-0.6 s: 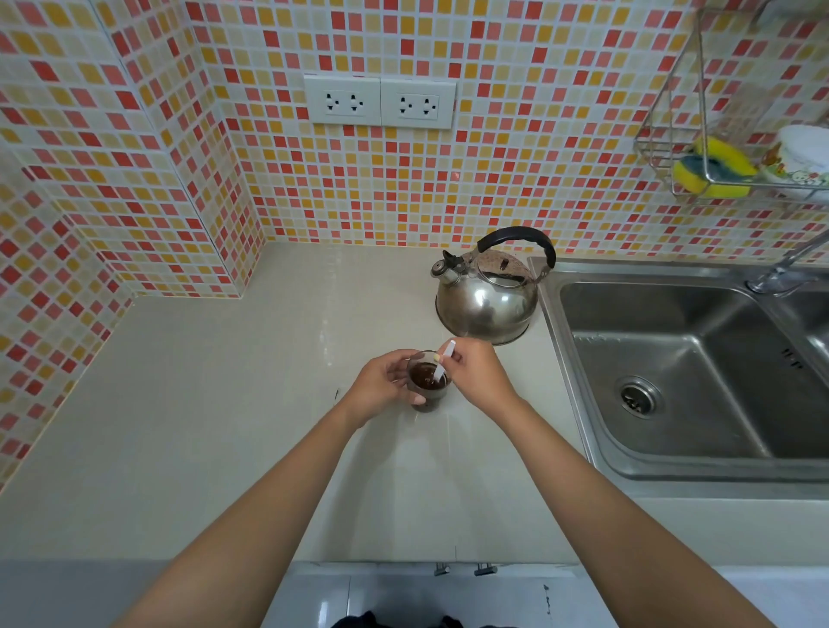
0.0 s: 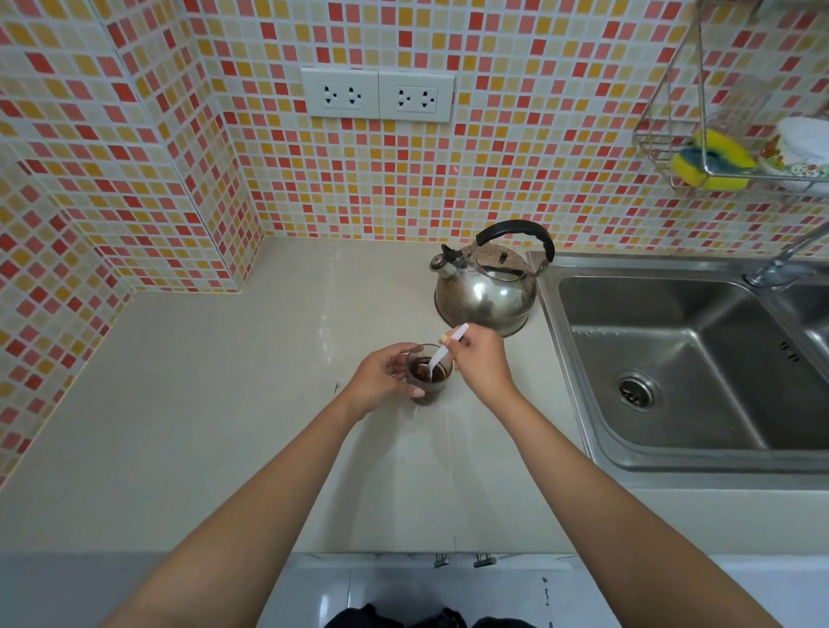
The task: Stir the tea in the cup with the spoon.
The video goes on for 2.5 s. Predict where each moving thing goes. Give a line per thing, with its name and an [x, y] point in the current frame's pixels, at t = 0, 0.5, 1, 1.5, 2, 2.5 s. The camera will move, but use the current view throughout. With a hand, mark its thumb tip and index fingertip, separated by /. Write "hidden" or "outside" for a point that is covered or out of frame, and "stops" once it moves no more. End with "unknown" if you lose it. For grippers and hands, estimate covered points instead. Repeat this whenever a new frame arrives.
right hand: [447, 339]/[443, 344] [440, 353]/[438, 362] [455, 346]/[445, 358] [461, 359]/[437, 368] [451, 348]/[444, 366] [457, 357]/[445, 355]

